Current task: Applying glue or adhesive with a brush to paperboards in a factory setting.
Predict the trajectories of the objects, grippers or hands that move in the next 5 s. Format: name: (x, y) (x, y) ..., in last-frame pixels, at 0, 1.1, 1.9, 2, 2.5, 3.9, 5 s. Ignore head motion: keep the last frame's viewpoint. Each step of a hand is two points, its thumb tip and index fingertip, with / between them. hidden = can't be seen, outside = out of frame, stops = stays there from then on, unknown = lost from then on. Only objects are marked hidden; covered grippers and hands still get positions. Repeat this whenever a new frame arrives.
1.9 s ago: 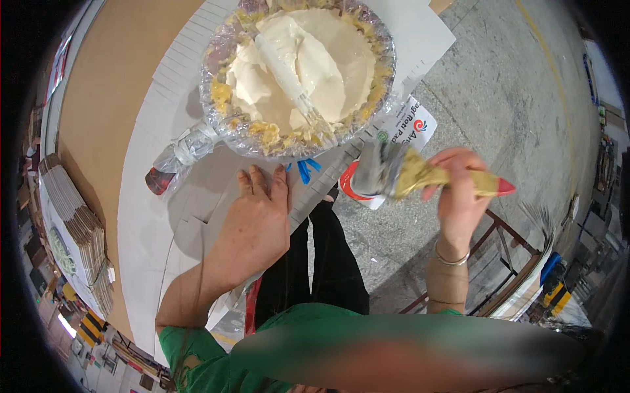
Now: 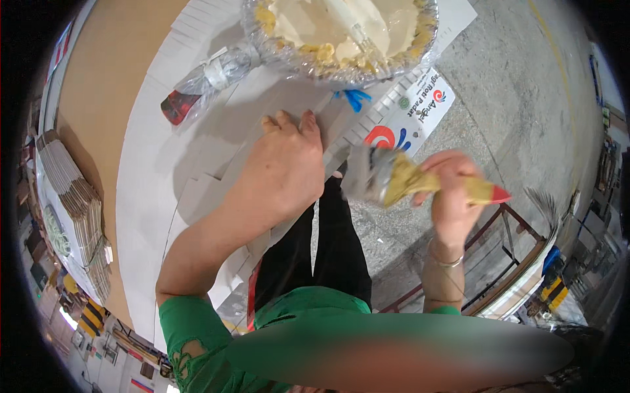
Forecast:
wide glue brush with yellow red-tipped handle: (415, 180) (388, 233) (387, 235) (385, 228) (361, 217) (313, 279) (318, 292)
fanned stack of die-cut paperboards: (271, 177) (275, 188) (245, 209) (248, 218) (248, 220) (238, 233) (214, 261)
left hand: (304, 155)/(301, 117) (320, 151)/(303, 127) (261, 215)/(253, 182) (256, 221)/(253, 188) (255, 224)/(259, 196) (260, 219)/(266, 204) (232, 262)/(213, 244)
right hand: (445, 161)/(436, 168) (417, 225)/(410, 228) (428, 238)/(415, 236) (425, 229)/(411, 227) (394, 218)/(386, 215) (323, 270)/(321, 274) (347, 301)/(338, 298)

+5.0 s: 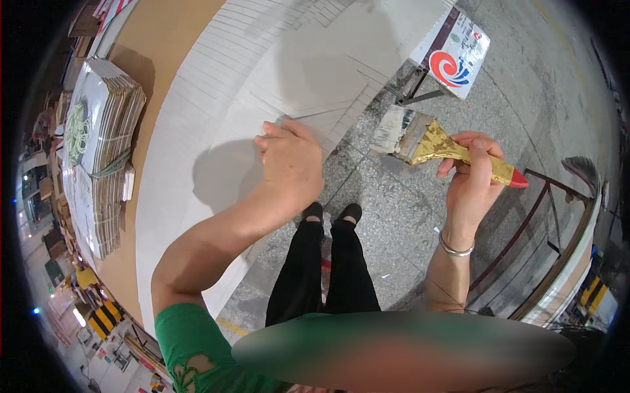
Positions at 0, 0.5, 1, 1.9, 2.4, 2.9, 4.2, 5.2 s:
wide glue brush with yellow red-tipped handle: (439, 145) (415, 131) (394, 135) (369, 175) (370, 228) (372, 247) (302, 261) (293, 272)
fanned stack of die-cut paperboards: (281, 157) (276, 155) (274, 157) (271, 166) (271, 170) (239, 207) (233, 228) (231, 231)
left hand: (304, 163)/(286, 129) (295, 152)/(288, 142) (299, 155)/(292, 143) (302, 152)/(295, 149) (311, 154)/(299, 148) (269, 228)/(236, 197) (250, 227)/(245, 213) (253, 229)/(252, 223)
right hand: (477, 144)/(465, 144) (440, 112)/(431, 118) (423, 117)/(415, 121) (384, 175)/(383, 173) (394, 225)/(388, 229) (400, 241)/(389, 243) (313, 253)/(312, 254) (301, 271)/(300, 275)

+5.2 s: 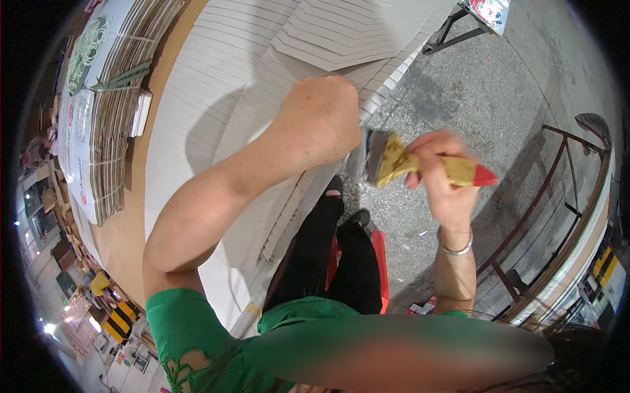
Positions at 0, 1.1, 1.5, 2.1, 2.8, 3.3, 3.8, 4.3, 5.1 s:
wide glue brush with yellow red-tipped handle: (411, 162) (445, 148) (434, 121) (375, 208) (355, 240) (339, 249) (376, 264) (368, 275) (337, 249)
fanned stack of die-cut paperboards: (300, 133) (266, 189) (259, 189) (259, 200) (259, 205) (251, 210) (259, 209) (240, 239) (238, 256)
left hand: (340, 119)/(335, 115) (278, 196)/(266, 185) (278, 199)/(268, 190) (284, 200)/(275, 194) (291, 199)/(279, 190) (287, 198)/(283, 195) (298, 199)/(283, 192) (274, 247)/(228, 226) (253, 260)/(247, 252)
right hand: (423, 159)/(423, 163) (480, 145)/(466, 144) (465, 118)/(454, 117) (405, 189)/(402, 190) (365, 231)/(366, 233) (358, 237)/(356, 239) (410, 273)/(401, 270) (397, 278)/(388, 278) (356, 260)/(351, 257)

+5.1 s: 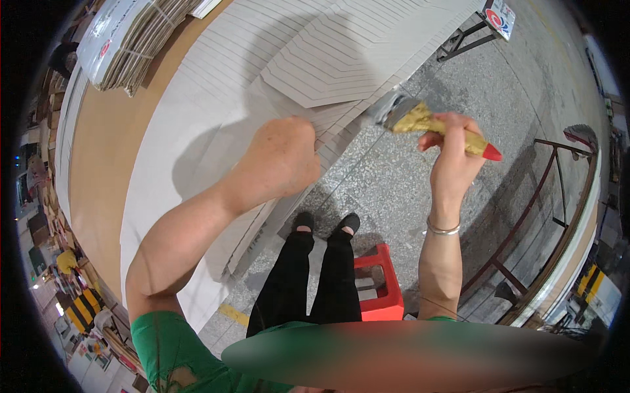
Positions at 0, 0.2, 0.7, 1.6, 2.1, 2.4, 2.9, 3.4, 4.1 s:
wide glue brush with yellow red-tipped handle: (427, 121) (399, 170) (366, 199) (395, 248) (378, 226) (353, 219) (323, 236) (316, 251) (334, 296)
fanned stack of die-cut paperboards: (281, 152) (277, 158) (275, 159) (246, 200) (233, 217) (232, 219) (232, 219) (232, 221) (227, 228)
left hand: (305, 153)/(296, 146) (306, 154)/(297, 146) (310, 157)/(297, 150) (300, 206)/(273, 172) (249, 218)/(239, 192) (249, 224)/(245, 204) (256, 223)/(249, 206) (252, 223)/(251, 216) (267, 230)/(246, 204)
right hand: (448, 128)/(439, 131) (417, 155)/(413, 156) (388, 182)/(385, 185) (429, 247)/(420, 249) (408, 225)/(399, 225) (377, 208)/(372, 208) (349, 230)/(343, 230) (326, 256)/(325, 259) (364, 302)/(355, 302)

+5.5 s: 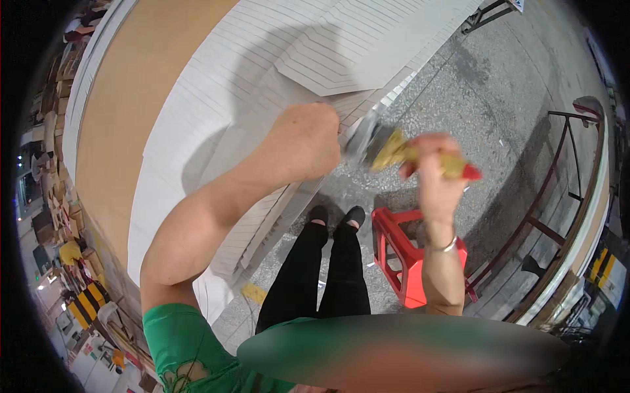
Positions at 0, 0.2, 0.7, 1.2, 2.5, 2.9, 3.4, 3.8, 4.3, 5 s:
wide glue brush with yellow red-tipped handle: (404, 152) (402, 165) (391, 195) (427, 233) (349, 216) (359, 254) (503, 236) (573, 204) (596, 160) (589, 136)
fanned stack of die-cut paperboards: (295, 138) (290, 140) (289, 143) (291, 154) (260, 193) (264, 192) outside outside outside hidden
left hand: (324, 140)/(317, 129) (324, 142)/(317, 131) (325, 140)/(319, 135) (319, 192)/(296, 156) (288, 199)/(281, 190) (290, 197)/(285, 190) (264, 200)/(249, 150) (313, 80)/(288, 73) (536, 58)/(523, 50) (598, 122)/(592, 117)
right hand: (415, 157)/(416, 161) (411, 171)/(413, 173) (395, 186)/(395, 191) (450, 228)/(445, 231) (370, 220)/(373, 222) (373, 246)/(369, 250) (514, 234)/(506, 236) (578, 204)/(573, 205) (600, 165)/(597, 164) (590, 141)/(589, 141)

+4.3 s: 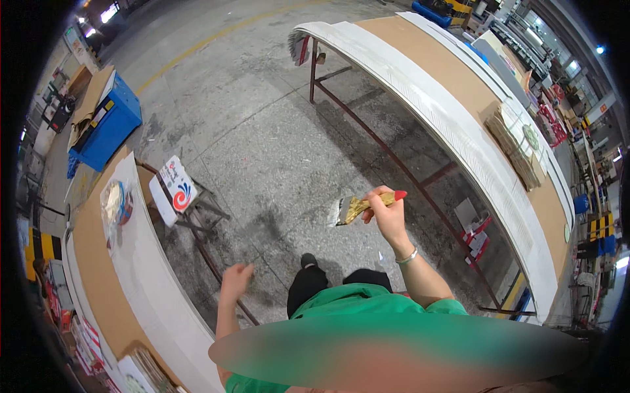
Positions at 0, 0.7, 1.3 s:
wide glue brush with yellow red-tipped handle: (362, 205) (333, 101) (356, 99)
left hand: (251, 268)/(246, 275) (313, 66)/(308, 71) (356, 53)/(344, 62)
right hand: (370, 195)/(367, 201) (338, 97)/(338, 100) (354, 96)/(353, 98)

